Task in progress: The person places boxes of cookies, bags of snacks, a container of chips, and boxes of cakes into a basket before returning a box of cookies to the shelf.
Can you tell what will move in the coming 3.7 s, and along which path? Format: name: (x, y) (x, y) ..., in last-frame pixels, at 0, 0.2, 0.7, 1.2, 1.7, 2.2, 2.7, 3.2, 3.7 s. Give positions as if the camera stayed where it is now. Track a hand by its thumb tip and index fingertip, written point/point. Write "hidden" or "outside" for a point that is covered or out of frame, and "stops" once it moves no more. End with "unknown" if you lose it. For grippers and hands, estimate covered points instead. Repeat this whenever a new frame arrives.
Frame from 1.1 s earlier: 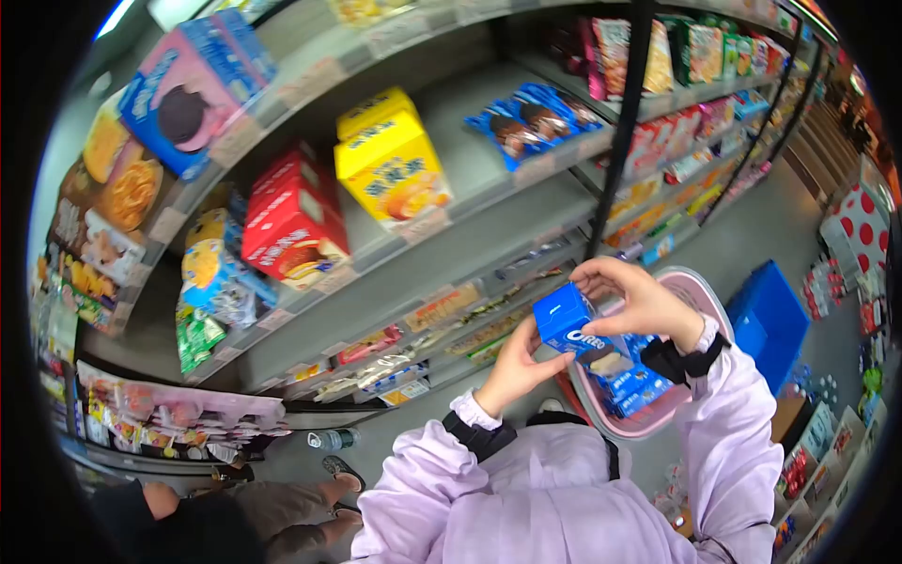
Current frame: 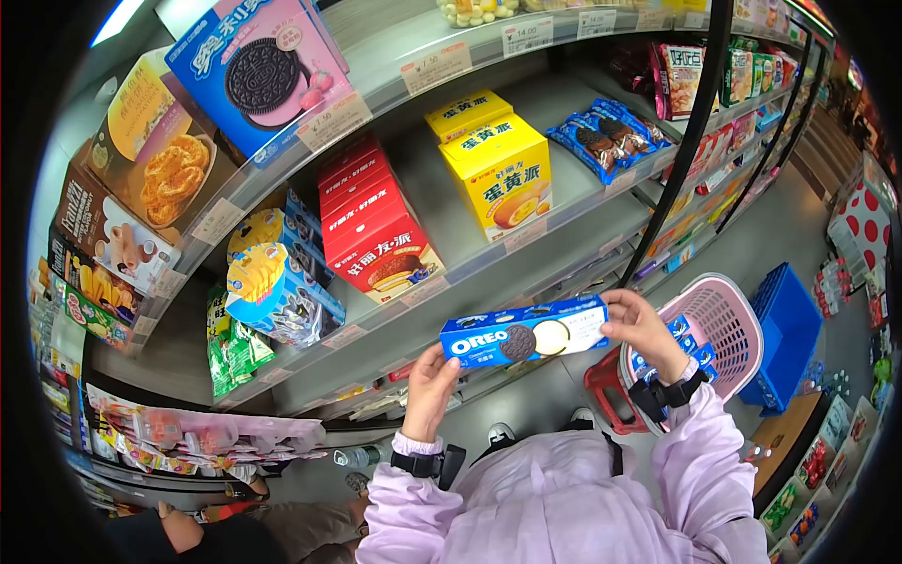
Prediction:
blue Oreo cookie box: (524, 334) (560, 265) (586, 224) (611, 211) stops
blue Oreo cookie box: hidden hidden hidden hidden (684, 374) (679, 364) (668, 311) (617, 258) (599, 219)
left hand: (456, 359)/(455, 338) (504, 308)/(496, 288) (552, 252)/(548, 244) (568, 267)/(551, 233) (629, 363)/(633, 348) (624, 372)/(626, 356) (642, 344)/(627, 300) (566, 290)/(548, 267) (560, 259)/(540, 234)
right hand: (601, 326)/(596, 299) (626, 250)/(622, 220) (623, 198)/(629, 180) (649, 243)/(651, 216) (693, 379)/(693, 353) (685, 375)/(681, 358) (692, 324)/(669, 290) (675, 250)/(668, 235) (637, 230)/(649, 199)

